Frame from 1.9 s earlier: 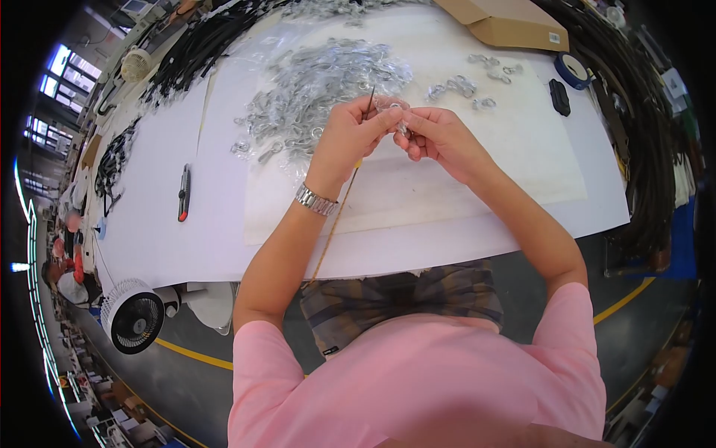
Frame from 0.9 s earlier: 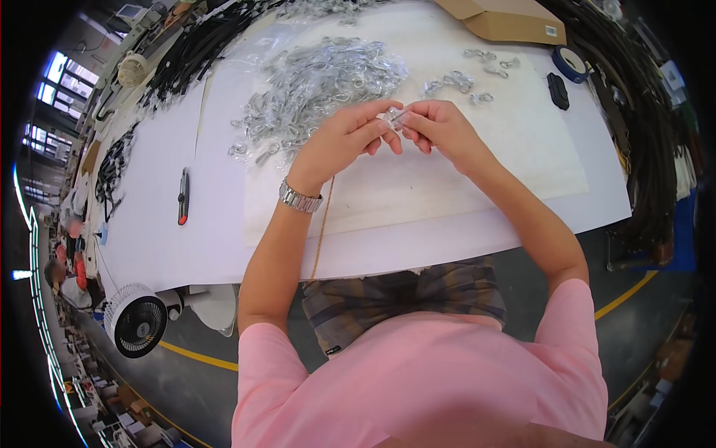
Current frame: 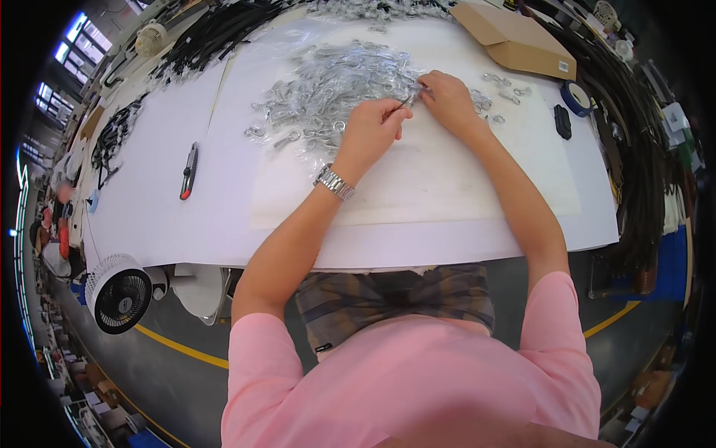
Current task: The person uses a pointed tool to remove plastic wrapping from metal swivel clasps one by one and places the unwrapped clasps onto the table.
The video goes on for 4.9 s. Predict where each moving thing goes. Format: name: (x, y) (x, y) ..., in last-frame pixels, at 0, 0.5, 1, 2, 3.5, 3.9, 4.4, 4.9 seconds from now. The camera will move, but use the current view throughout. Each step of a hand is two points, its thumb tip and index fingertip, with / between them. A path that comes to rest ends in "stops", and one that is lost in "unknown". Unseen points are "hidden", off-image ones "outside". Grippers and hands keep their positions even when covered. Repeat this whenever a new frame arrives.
pointed awl with yellow handle and cord: (390, 113) (379, 128) (387, 111) (391, 115) (401, 127) (393, 118) (395, 121) (391, 127)
metal swivel clasp: (416, 90) (407, 124) (415, 125) (429, 136) (425, 123) (414, 122) (425, 113) (426, 116)
metal swivel clasp: hidden (407, 136) (411, 171) stops
left hand: (405, 112)/(409, 119) (403, 107)/(398, 131) (411, 112)/(410, 108) (415, 116)/(413, 118) (430, 131)/(427, 133) (418, 117)/(415, 125) (419, 116)/(419, 116) (420, 116)/(418, 125)
right hand: (423, 93)/(421, 84) (425, 115)/(420, 124) (423, 114)/(417, 119) (425, 135)/(421, 146) (446, 100)/(428, 107) (455, 95)/(436, 104) (448, 98)/(431, 105) (435, 108)/(419, 107)

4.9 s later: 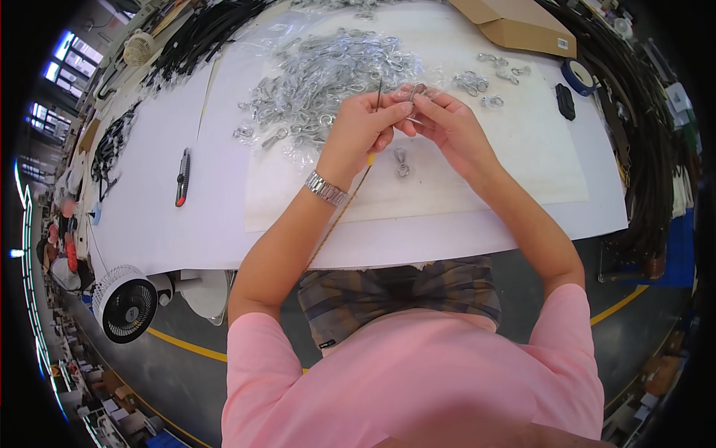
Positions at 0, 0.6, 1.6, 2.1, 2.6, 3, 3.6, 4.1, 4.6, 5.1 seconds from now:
pointed awl with yellow handle and cord: (376, 118) (369, 106) (394, 120) (390, 126) (365, 102) (380, 107) (367, 95) (375, 99) (386, 106) (391, 111)
metal swivel clasp: (414, 103) (406, 122) (407, 104) (409, 106) hidden hidden hidden hidden hidden hidden
metal swivel clasp: (402, 164) (402, 164) (402, 164) (402, 164) (390, 166) (409, 119) (401, 111) (405, 123) (419, 132) (422, 129)
left hand: (407, 104)/(405, 113) (404, 101)/(405, 105) (407, 111)/(422, 111) (400, 107)/(416, 112) (378, 92)/(390, 95) (405, 112)/(403, 109) (391, 93)/(383, 107) (398, 97)/(387, 112) (409, 108)/(393, 128) (408, 108)/(399, 116)
right hand: (423, 94)/(406, 94) (410, 111)/(397, 117) (418, 111)/(418, 109) (421, 109)/(422, 102) (406, 161)/(394, 152) (412, 122)/(414, 124) (429, 102)/(436, 119) (421, 130)/(430, 135) (418, 120)/(417, 130) (417, 128)/(415, 141)

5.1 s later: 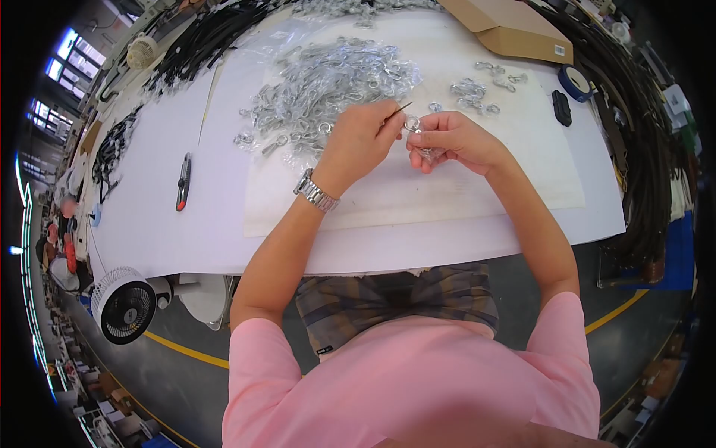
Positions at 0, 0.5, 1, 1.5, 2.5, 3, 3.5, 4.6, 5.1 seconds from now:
pointed awl with yellow handle and cord: (388, 119) (388, 126) (394, 129) (380, 125) (374, 123) (373, 125) (373, 122) (375, 114) (384, 123)
metal swivel clasp: (418, 137) (421, 144) (419, 121) (414, 120) (414, 109) (416, 112) (413, 130) (409, 114) (407, 112)
left hand: (404, 116)/(396, 124) (410, 120)/(394, 135) (419, 122)/(423, 130) (408, 125)/(408, 127) (406, 114)/(401, 121) (408, 114)/(406, 120) (404, 117)/(408, 121) (387, 107)/(402, 98) (401, 118)/(414, 109)
right hand: (413, 136)/(412, 148) (411, 132)/(405, 148) (426, 92)/(397, 101) (429, 103)/(412, 108) (433, 96)/(411, 101) (419, 104)/(396, 111) (415, 117)/(403, 137) (419, 118)/(409, 127) (413, 118)/(405, 125)

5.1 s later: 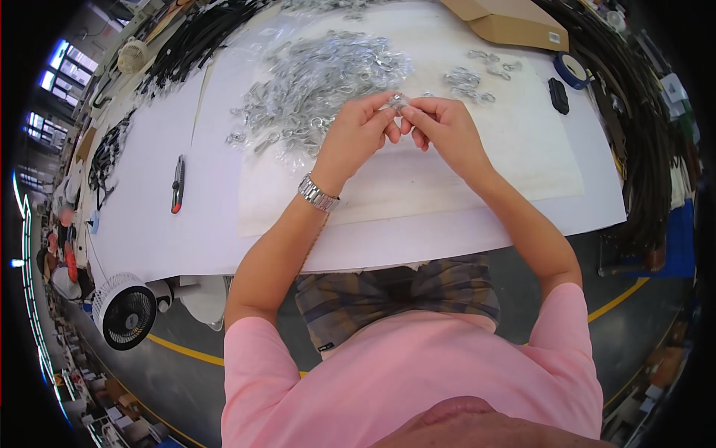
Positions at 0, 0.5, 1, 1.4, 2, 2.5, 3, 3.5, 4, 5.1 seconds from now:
pointed awl with yellow handle and cord: (376, 115) (359, 104) (356, 96) (353, 100) (347, 97) (362, 102) (358, 100) (368, 106) (381, 110) (370, 120)
metal swivel clasp: hidden hidden (399, 64) (410, 98) (379, 108) (395, 112) (392, 113) (399, 119) (413, 130) (400, 109)
left hand: (393, 109)/(406, 100) (374, 95)/(384, 101) (370, 93)/(381, 99) (368, 98)/(378, 105) (373, 91)/(374, 98) (386, 101)/(379, 115) (381, 95)/(379, 113) (392, 103)/(379, 119) (395, 109)/(389, 108) (402, 115)/(405, 123)
right hand: (406, 109)/(398, 116) (421, 105)/(409, 85) (405, 65)/(403, 56) (422, 96)/(424, 100) (402, 98)/(392, 109) (397, 115)/(400, 111) (400, 106)/(401, 118) (399, 114)/(395, 121) (406, 128)/(403, 141) (415, 89)/(393, 98)

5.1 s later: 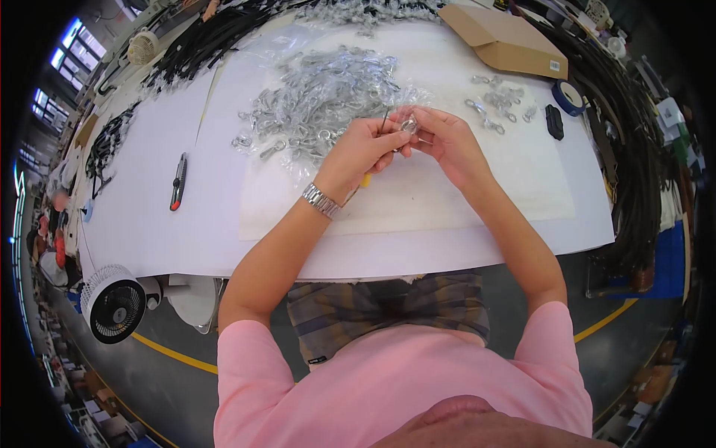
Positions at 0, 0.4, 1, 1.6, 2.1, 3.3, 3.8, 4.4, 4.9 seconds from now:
pointed awl with yellow handle and cord: (378, 137) (366, 129) (359, 124) (369, 129) (354, 123) (360, 123) (376, 138) (383, 132) (370, 116)
metal swivel clasp: (407, 128) (392, 122) (403, 118) (407, 118) (414, 115) (398, 121) (402, 127) (399, 129) hidden
left hand: (409, 134)/(410, 142) (393, 115)/(398, 120) (392, 114)/(397, 113) (402, 120)/(398, 128) (387, 108)/(390, 117) (376, 110)/(385, 117) (402, 133)/(415, 121) (392, 130)/(399, 124) (381, 116)/(389, 123)
right hand: (423, 111)/(401, 117) (437, 104)/(417, 108) (433, 106)/(412, 108) (427, 107)/(403, 108) (421, 109)/(401, 115) (408, 123)/(402, 142) (409, 125)/(405, 143) (403, 133)/(400, 146) (427, 121)/(426, 111)

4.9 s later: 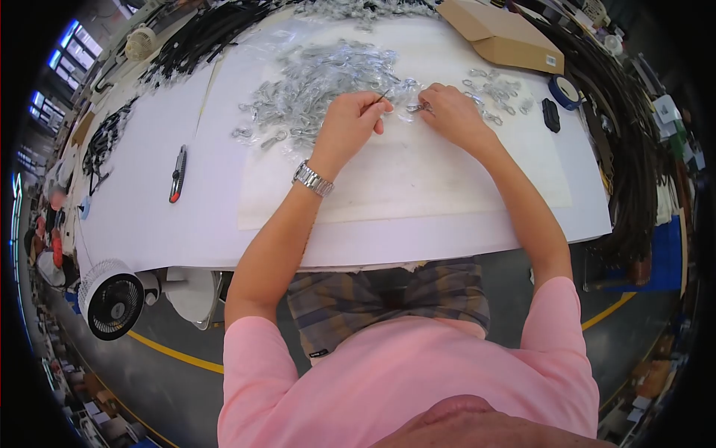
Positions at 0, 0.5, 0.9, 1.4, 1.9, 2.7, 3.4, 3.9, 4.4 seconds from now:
pointed awl with yellow handle and cord: (373, 105) (372, 110) (364, 103) (371, 120) (375, 115) (366, 105) (374, 116) (361, 106) (371, 110)
metal swivel clasp: (417, 108) (399, 128) (397, 111) (409, 109) (408, 103) (392, 104) (405, 104) (412, 107) (402, 122)
left hand: (384, 105)/(391, 112) (390, 112)/(384, 120) (388, 99)/(386, 110) (400, 110)/(402, 117) (401, 109)/(405, 114) (393, 102)/(394, 107) (396, 106)/(392, 98) (384, 92)/(391, 91) (396, 109)/(395, 110)
right hand: (427, 111)/(426, 102) (410, 123)/(411, 125) (406, 111)/(405, 119) (421, 95)/(419, 104) (425, 85)/(411, 90) (433, 92)/(415, 96) (428, 97)/(408, 93) (422, 99)/(407, 91) (402, 116)/(394, 109)

